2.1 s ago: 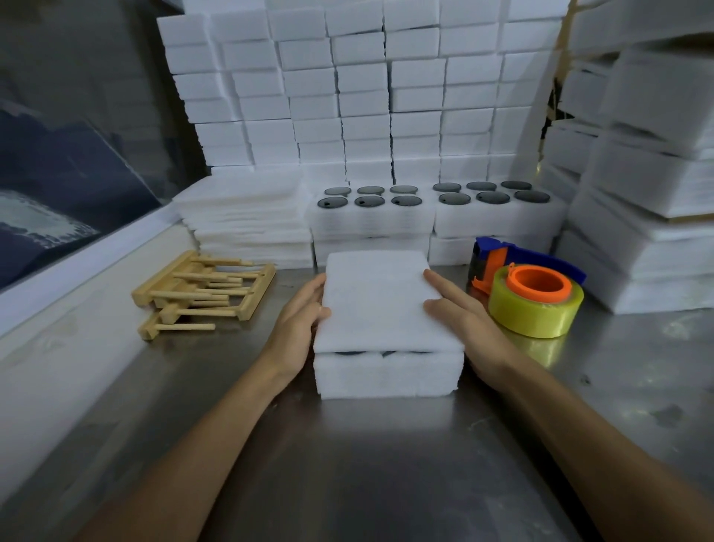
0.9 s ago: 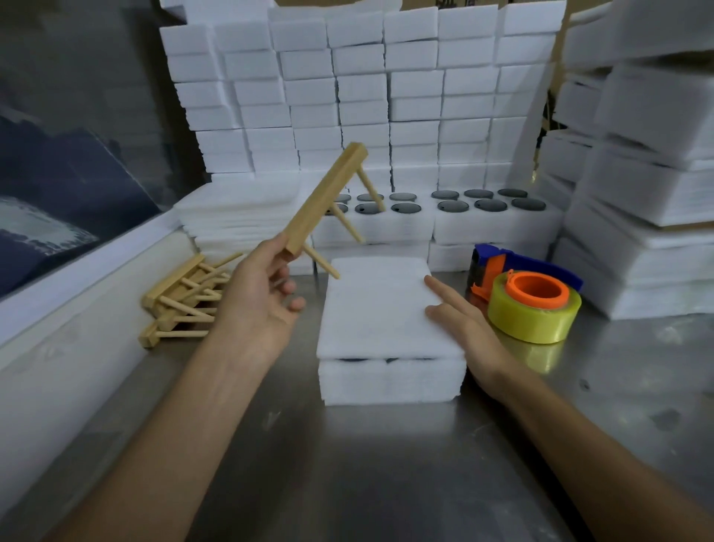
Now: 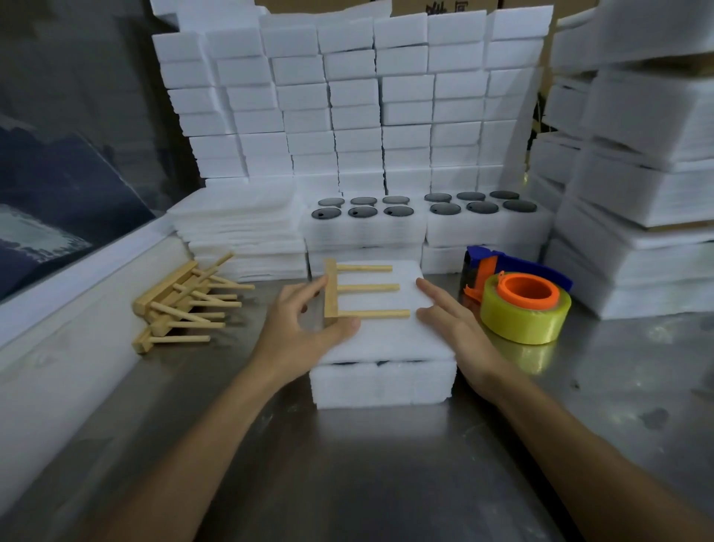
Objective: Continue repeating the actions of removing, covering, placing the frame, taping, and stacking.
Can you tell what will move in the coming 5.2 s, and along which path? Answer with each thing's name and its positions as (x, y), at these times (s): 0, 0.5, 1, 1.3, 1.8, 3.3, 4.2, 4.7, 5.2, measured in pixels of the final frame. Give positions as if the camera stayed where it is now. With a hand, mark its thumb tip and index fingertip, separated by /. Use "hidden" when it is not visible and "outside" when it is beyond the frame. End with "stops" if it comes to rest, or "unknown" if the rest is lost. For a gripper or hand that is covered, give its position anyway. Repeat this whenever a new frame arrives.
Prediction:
blue and orange tape dispenser with yellow tape: (520, 297) (520, 297) (520, 297) (520, 297) (515, 299) (374, 248) (379, 248) (468, 259) (462, 280)
left hand: (360, 319)/(334, 275) (368, 322)/(342, 296) (354, 301)/(356, 289) (356, 300)/(355, 286) (354, 300)/(355, 284) (311, 283)/(316, 279) (298, 257)/(301, 261) (269, 289)/(267, 298) (291, 314)/(281, 323)
right hand: (419, 307)/(415, 275) (420, 303)/(414, 275) (418, 307)/(415, 281) (485, 264)/(471, 241) (523, 284)/(539, 277) (412, 231)/(405, 207) (411, 219)/(387, 194) (502, 243)/(481, 218) (493, 268)/(470, 250)

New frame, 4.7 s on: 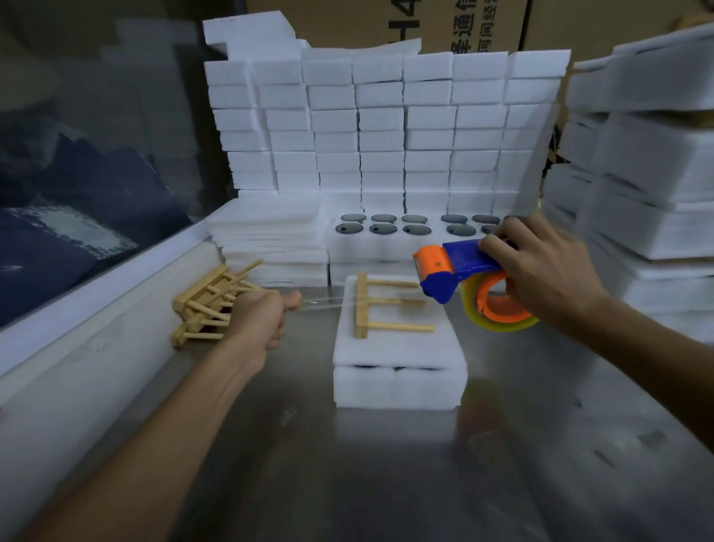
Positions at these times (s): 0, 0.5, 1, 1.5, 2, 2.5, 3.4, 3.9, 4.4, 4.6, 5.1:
white foam cup tray with foam cover: (398, 342) (398, 342) (398, 342) (405, 338) (367, 328) (333, 292) (350, 287) (360, 307) (338, 297) (322, 297) (317, 306)
wooden three-peg rack: (384, 303) (384, 303) (384, 303) (393, 296) (358, 290) (303, 251) (325, 247) (337, 275) (310, 267) (291, 266) (288, 277)
blue and orange tape dispenser with yellow tape: (482, 279) (476, 298) (474, 309) (478, 316) (466, 297) (478, 303) (500, 310) (499, 330) (445, 324) (406, 317) (403, 311)
left hand: (297, 296)/(294, 304) (314, 319)/(305, 327) (326, 340)/(325, 333) (383, 276)/(389, 305) (351, 296)/(359, 302) (292, 255)/(319, 250) (315, 260)/(338, 257) (335, 287)/(343, 289) (302, 276)/(320, 271) (284, 277)/(301, 270) (276, 289)/(300, 283)
right hand: (514, 267)/(496, 243) (504, 288)/(484, 271) (500, 301)/(482, 281) (497, 318)/(488, 290) (500, 301)/(485, 276) (495, 289)/(478, 273) (511, 294)/(507, 282) (488, 317)/(510, 312) (440, 314)/(458, 305) (401, 303)/(417, 296) (393, 292)/(404, 292)

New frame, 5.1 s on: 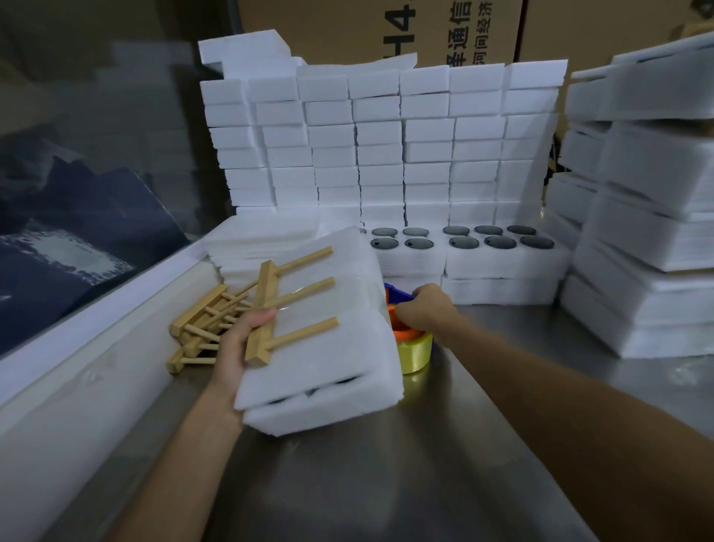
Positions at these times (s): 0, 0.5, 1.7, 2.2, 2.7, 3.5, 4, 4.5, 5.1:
white foam cup tray with foam cover: (319, 332) (352, 329) (430, 336) (441, 331) (527, 307) (537, 317) (541, 321) stops
wooden three-peg rack: (288, 301) (320, 297) (421, 293) (430, 285) (539, 268) (532, 284) stops
left hand: (276, 313)/(300, 306) (305, 310)/(330, 304) (350, 272)/(382, 292) (354, 266)/(389, 293) (339, 333)/(339, 344) (340, 339)/(340, 350) (340, 340)/(339, 353) (340, 344)/(342, 352) (324, 344)/(341, 343)
right hand: (397, 310)/(408, 308) (412, 276)/(398, 307) (479, 270)/(433, 301) (487, 278)/(441, 297) (585, 289)/(537, 295) (547, 312)/(554, 334) (545, 312)/(552, 350) (551, 333)/(533, 363) (457, 272)/(458, 298)

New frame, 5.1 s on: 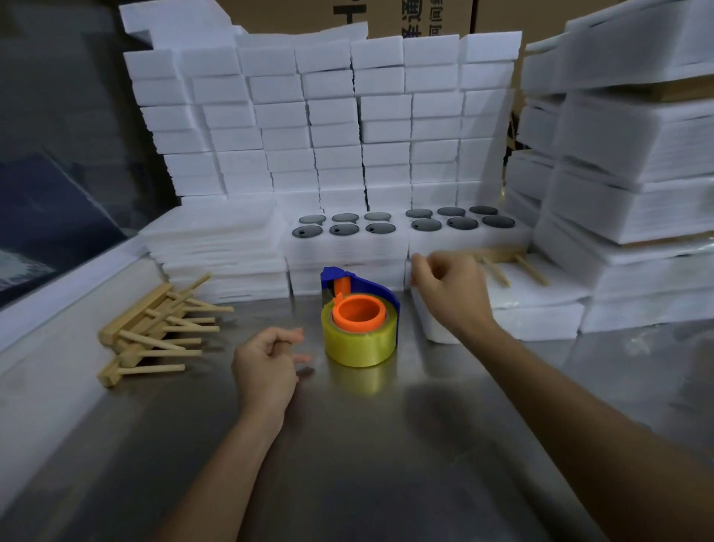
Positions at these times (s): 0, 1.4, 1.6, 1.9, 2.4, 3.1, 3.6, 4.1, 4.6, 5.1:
blue and orange tape dispenser with yellow tape: (359, 318) (359, 318) (359, 318) (359, 318) (359, 319) (377, 311) stops
white foam tray with six glass cups: (345, 238) (310, 304) (280, 341) (234, 362) (234, 363) (264, 371) (291, 378) (282, 378) (285, 433) (285, 433)
thin white foam sheet: hidden hidden hidden hidden hidden hidden hidden (197, 223) (213, 220) (217, 218)
left hand: (280, 341)/(298, 338) (202, 294)/(261, 301) (220, 320)/(256, 313) (185, 351)/(213, 340) (189, 358)/(214, 349) (217, 363)/(229, 366) (241, 364)/(231, 387) (225, 357)/(221, 369) (242, 224)/(227, 205) (230, 220)/(230, 219)
right hand: (417, 255)/(420, 282) (413, 289)/(380, 280) (390, 306)/(353, 295) (390, 295)/(402, 260) (333, 355)/(365, 313) (364, 342)/(393, 296) (347, 342)/(354, 342) (343, 337)/(346, 348) (394, 312)/(390, 336) (392, 311)/(387, 340)

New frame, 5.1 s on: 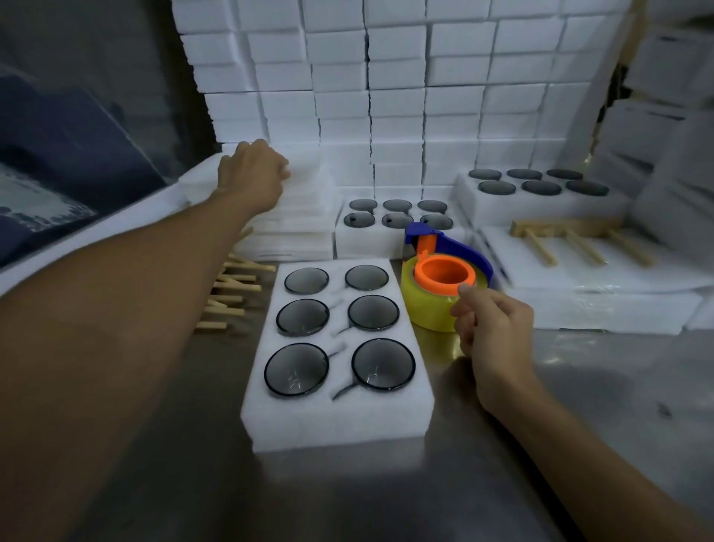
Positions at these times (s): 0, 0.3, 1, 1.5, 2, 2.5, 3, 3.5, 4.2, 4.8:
thin white foam sheet: (262, 165) (300, 174) (336, 334) stops
wooden three-peg rack: (169, 326) (169, 326) (169, 326) (169, 326) (169, 326) (176, 321) (207, 256) (315, 292) (328, 309) (326, 299)
left hand: (275, 169)/(275, 169) (269, 185)/(280, 171) (249, 334)/(275, 314) (263, 331)/(269, 291) (207, 321)/(183, 307) (177, 299)/(168, 319) (146, 258)/(164, 281) (293, 281)/(268, 311) (311, 334)/(273, 353) (319, 330)/(320, 310)
right hand: (461, 285)/(455, 318) (460, 285)/(456, 316) (393, 327)/(384, 305) (381, 336)/(371, 302) (384, 340)/(369, 314) (385, 340)/(368, 312) (383, 340)/(368, 312) (380, 334)/(371, 310) (386, 337)/(365, 326) (384, 337)/(371, 329)

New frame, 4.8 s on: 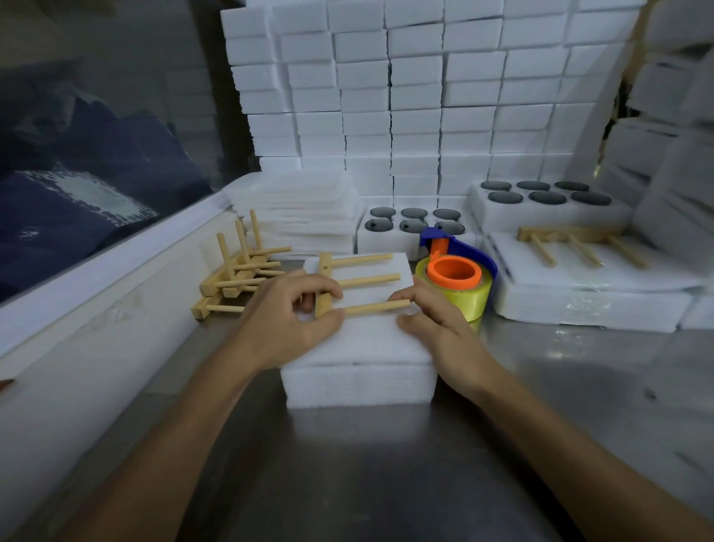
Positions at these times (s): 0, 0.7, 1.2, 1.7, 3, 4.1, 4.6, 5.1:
blue and orange tape dispenser with yellow tape: (455, 277) (454, 277) (453, 214) (366, 228) (459, 250) (452, 284) (447, 293) (444, 293)
left hand: (343, 309)/(344, 294) (346, 300)/(351, 283) (323, 264)/(317, 251) (281, 222)/(320, 223) (243, 266)/(249, 283) (299, 322)/(287, 332) (297, 341)/(293, 353) (464, 357)/(398, 279)
right hand: (397, 318)/(387, 312) (454, 260)/(464, 240) (459, 202)/(450, 182) (381, 182)/(338, 164) (486, 231)/(451, 203) (486, 270)/(447, 245) (483, 280)/(454, 260) (465, 280)/(432, 257)

